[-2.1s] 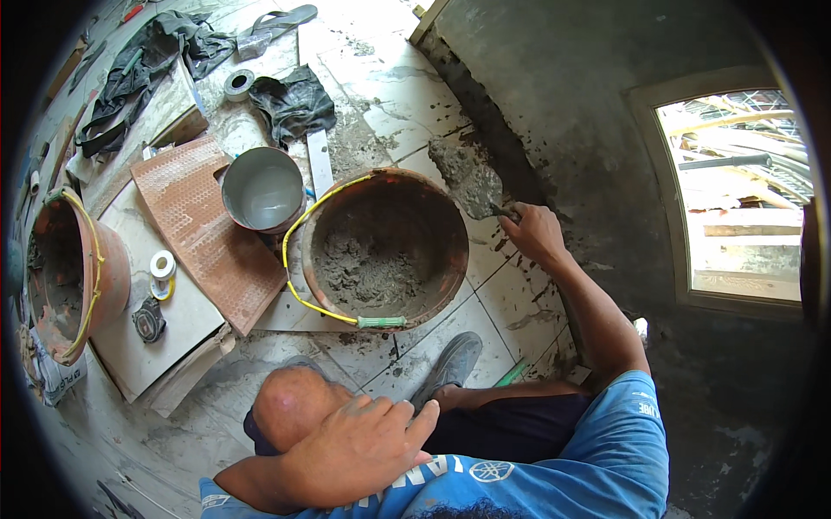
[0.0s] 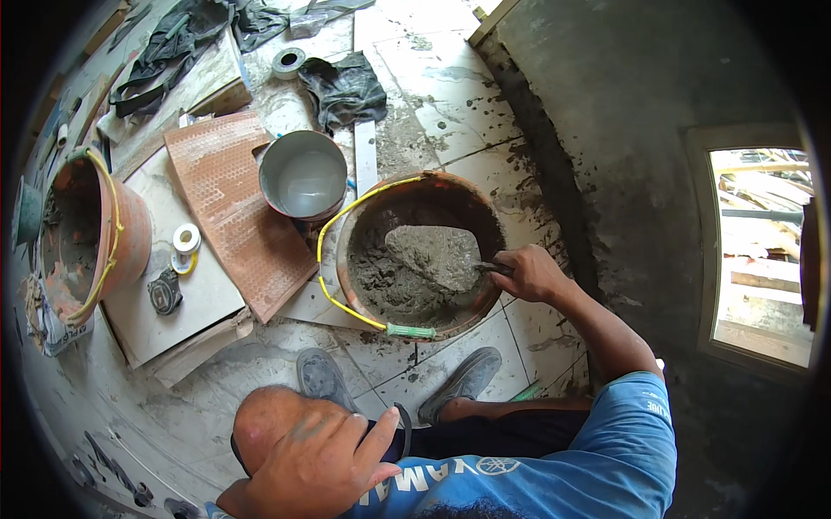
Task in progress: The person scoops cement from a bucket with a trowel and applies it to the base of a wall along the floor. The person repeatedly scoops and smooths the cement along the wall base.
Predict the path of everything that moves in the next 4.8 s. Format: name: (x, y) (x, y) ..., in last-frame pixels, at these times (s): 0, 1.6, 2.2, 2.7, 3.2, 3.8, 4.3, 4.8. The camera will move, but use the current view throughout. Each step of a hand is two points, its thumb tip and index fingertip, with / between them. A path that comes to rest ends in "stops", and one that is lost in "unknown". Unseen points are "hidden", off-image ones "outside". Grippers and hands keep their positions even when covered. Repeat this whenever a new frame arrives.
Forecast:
steel trowel with wooden handle: (448, 259) (542, 121) (516, 143) (526, 154) (441, 247) (450, 281) (455, 288) (457, 285)
left hand: (393, 475)/(393, 420) (378, 435)/(391, 371) (377, 427)/(385, 385) (394, 445)/(398, 385) (405, 493)/(430, 447) (442, 504)/(472, 461) (420, 499)/(454, 464) (432, 501)/(460, 457)
right hand: (495, 276)/(506, 269) (539, 145)/(547, 152) (516, 157)/(522, 165) (560, 190)/(565, 191) (456, 285)/(458, 287) (489, 306)/(498, 299) (494, 318)/(505, 314) (489, 316)/(497, 311)

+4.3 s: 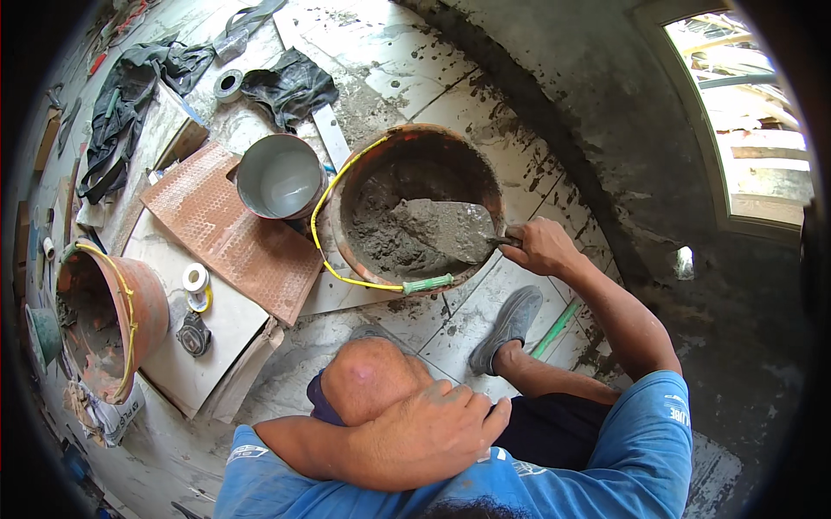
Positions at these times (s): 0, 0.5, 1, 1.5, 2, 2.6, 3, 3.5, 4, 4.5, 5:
steel trowel with wooden handle: (460, 232) (459, 227) (455, 227) (473, 229) (585, 271) (644, 268) (582, 257) (438, 192) (439, 214) (589, 248) (590, 330)
left hand: (480, 449)/(504, 404) (494, 448)/(508, 396) (503, 445)/(510, 394) (498, 435)/(511, 381) (491, 409)/(494, 351) (493, 367)/(477, 318) (513, 359)/(499, 314) (513, 408)/(503, 361) (474, 445)/(474, 388) (474, 413)/(467, 357) (480, 379)/(464, 329)
right hand: (507, 250)/(517, 243) (502, 249)/(508, 242) (511, 245)/(518, 242) (534, 257)/(541, 255) (600, 303)/(608, 307) (649, 288)/(652, 294) (606, 281)/(612, 279) (485, 202)/(494, 207) (498, 222)/(499, 209) (611, 283)/(617, 282) (614, 332)/(615, 334)

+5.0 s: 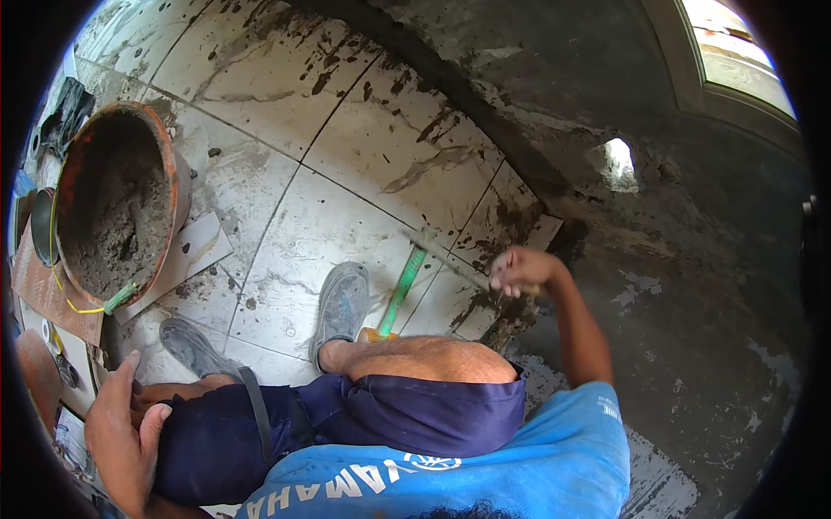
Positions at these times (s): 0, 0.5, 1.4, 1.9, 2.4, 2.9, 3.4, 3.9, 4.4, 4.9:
steel trowel with wooden handle: (461, 266) (448, 171) (114, 244) (138, 229) stops
orange cement bucket with yellow handle and green grip: (119, 208) (119, 208) (127, 188) (115, 194) (111, 197) (113, 197) (110, 204) stops
green-handled mallet: (401, 291) (401, 291) (401, 291) (413, 260) (406, 264) (397, 270) (389, 292) (388, 300) stops
left hand: (162, 416)/(129, 359) (151, 391)/(120, 334) (69, 218)/(67, 202) (60, 240)/(56, 223) (56, 230)/(53, 216) (60, 228)/(54, 213) (59, 240)/(49, 225) unknown
right hand: (497, 270)/(502, 271) (495, 225)/(513, 219) (144, 238)/(148, 215) (388, 258)/(422, 247) (384, 283)/(408, 274) (375, 292)/(399, 283) (319, 342)/(332, 328) (345, 300)/(357, 286) (303, 299)/(310, 279) (305, 301)/(313, 281)

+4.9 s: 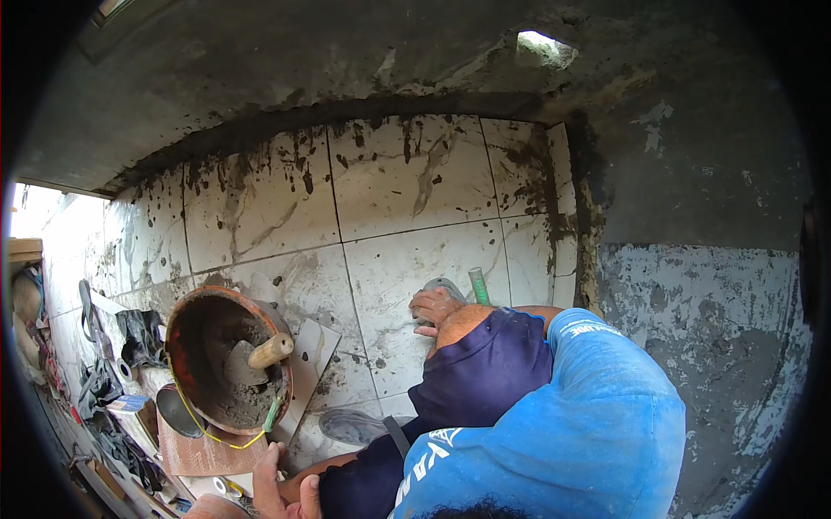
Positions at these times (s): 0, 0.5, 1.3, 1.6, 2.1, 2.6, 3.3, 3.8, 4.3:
steel trowel with wooden handle: (255, 359) (255, 359) (245, 373) (224, 342) (290, 315) (248, 328) (247, 339) (233, 330) (255, 321)
orange cement bucket with yellow handle and green grip: (229, 359) (229, 359) (229, 359) (235, 365) (242, 356) (245, 357) (237, 360) (238, 360) (244, 358)
left hand: (304, 476)/(274, 447) (355, 469)/(316, 432) (223, 447)/(226, 438) (231, 411)/(218, 388) (242, 403)/(218, 372) (250, 402)/(221, 373) (250, 411)/(227, 391) (248, 410)/(231, 391) (250, 415)/(245, 405)
right hand: (420, 334)/(416, 316) (435, 323)/(430, 307) (262, 362)/(255, 329) (231, 311)/(236, 299) (306, 290)/(310, 280) (265, 304)/(274, 291) (272, 329)/(275, 320) (251, 311)/(256, 303) (295, 298)/(285, 286)

